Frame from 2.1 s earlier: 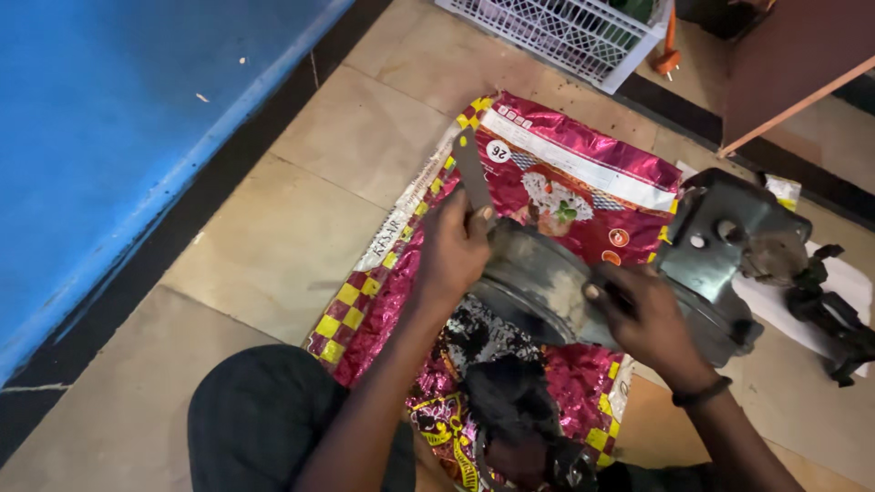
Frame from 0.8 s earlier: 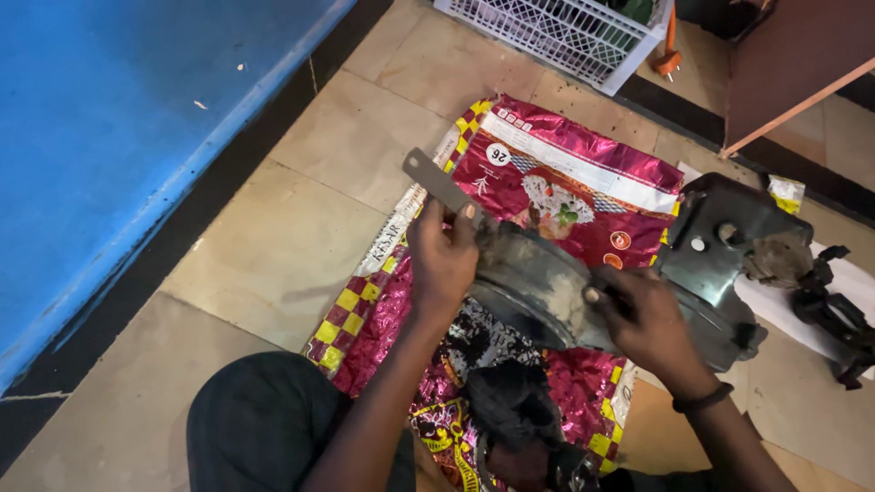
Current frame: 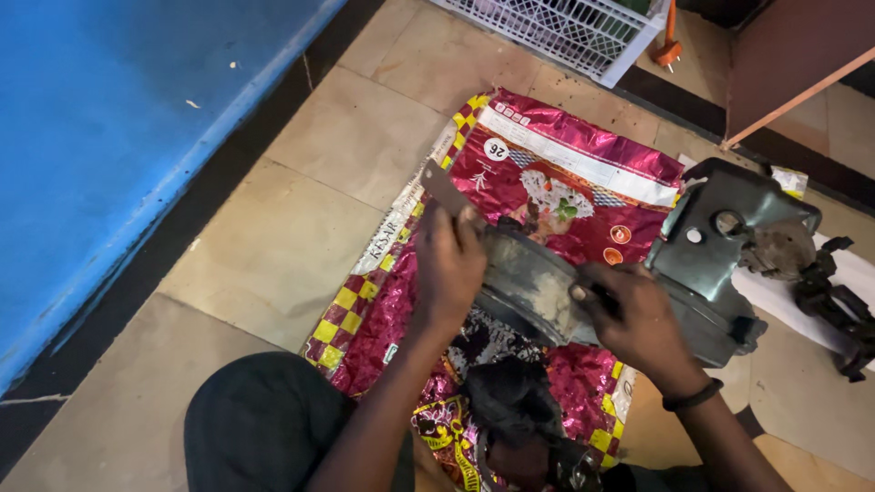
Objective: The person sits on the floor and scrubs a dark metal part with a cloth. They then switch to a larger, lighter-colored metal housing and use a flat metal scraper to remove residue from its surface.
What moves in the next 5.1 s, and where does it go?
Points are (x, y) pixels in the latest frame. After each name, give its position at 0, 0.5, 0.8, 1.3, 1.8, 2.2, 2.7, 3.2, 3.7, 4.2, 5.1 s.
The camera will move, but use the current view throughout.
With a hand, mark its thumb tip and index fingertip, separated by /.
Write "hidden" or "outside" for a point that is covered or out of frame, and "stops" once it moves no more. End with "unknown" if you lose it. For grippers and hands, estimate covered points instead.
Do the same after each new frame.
flat metal scraper: (450, 195) (455, 191) (440, 191) (462, 190) (433, 179) (463, 189) (442, 186) (462, 191) (442, 186) (430, 190) (465, 187)
curved gray metal housing: (536, 287) (543, 285) (536, 289) (530, 288) (526, 285) (529, 284) (525, 282) stops
left hand: (468, 213)/(465, 214) (480, 213)/(474, 208) (469, 209)/(467, 207) (475, 209)/(466, 217) (463, 199)/(462, 196) (477, 204)/(472, 206) (466, 202)/(465, 202) (475, 201)/(473, 206) (467, 202)/(468, 198) (466, 208)/(463, 201) (485, 207)/(478, 205)
right hand: (576, 295)/(581, 278) (558, 272)/(568, 247) (518, 256)/(511, 233) (516, 246)/(511, 235) (515, 249)/(511, 238) (517, 247)/(510, 230) (512, 246)/(511, 242) (516, 247)/(511, 234) (518, 245)/(515, 235) (531, 241)/(527, 240) (528, 244)/(526, 245)

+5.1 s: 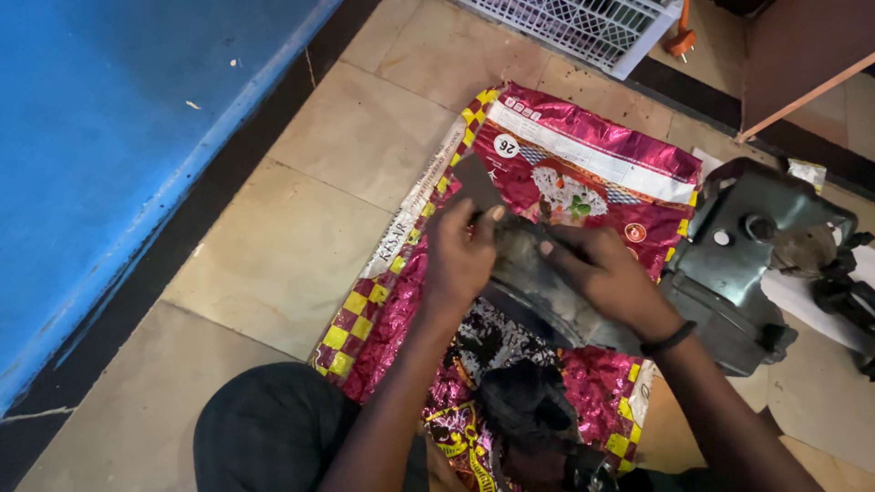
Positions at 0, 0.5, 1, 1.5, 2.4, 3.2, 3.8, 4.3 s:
flat metal scraper: (480, 189) (479, 184) (450, 177) (488, 182) (482, 181) (539, 244) (544, 273) (563, 278)
curved gray metal housing: (544, 284) (542, 287) (547, 284) (563, 291) (560, 286) (564, 287) (569, 287) (572, 289)
left hand: (501, 210)/(493, 208) (496, 208)/(493, 210) (487, 207)/(482, 199) (517, 223)/(514, 216) (507, 217)/(504, 216) (508, 240)/(523, 215) (512, 258)/(534, 234) (525, 273)/(549, 236)
right hand: (547, 250)/(545, 250) (547, 252)/(545, 252) (567, 248)/(562, 245) (566, 248)/(552, 235) (567, 248)/(552, 241) stops

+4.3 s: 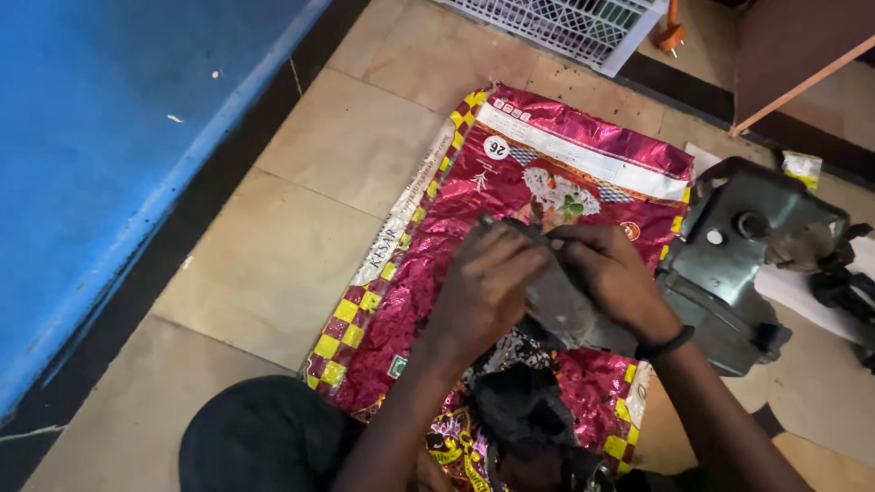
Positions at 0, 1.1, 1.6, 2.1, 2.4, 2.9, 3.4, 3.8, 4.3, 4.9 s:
flat metal scraper: (550, 284) (478, 190) (489, 194) (496, 195) (477, 184) (463, 185) (466, 195) (463, 201) (469, 210) (496, 210)
curved gray metal housing: (561, 292) (542, 289) (546, 291) (544, 290) (543, 288) (543, 286) (543, 287) (546, 286) (548, 288) (557, 293)
left hand: (511, 279)/(533, 242) (509, 234)/(508, 234) (497, 233)/(497, 223) (506, 231)/(503, 228) (507, 238)/(506, 232) (494, 237)/(498, 227) (498, 241)/(499, 230) (484, 235)/(483, 226) (484, 236)/(482, 230) (517, 247)/(512, 242)

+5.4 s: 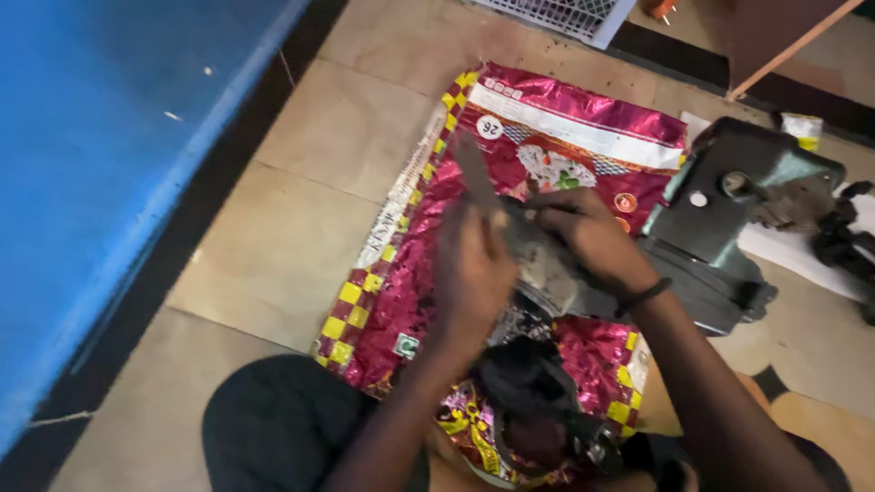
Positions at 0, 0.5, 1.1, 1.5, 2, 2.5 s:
flat metal scraper: (477, 179) (475, 175) (525, 211) (486, 191) (506, 196) (505, 206)
left hand: (507, 219)/(498, 216) (507, 220)/(501, 213) (515, 226)/(507, 225) (510, 231)/(505, 231) (532, 241)/(520, 252) (521, 239)/(514, 234)

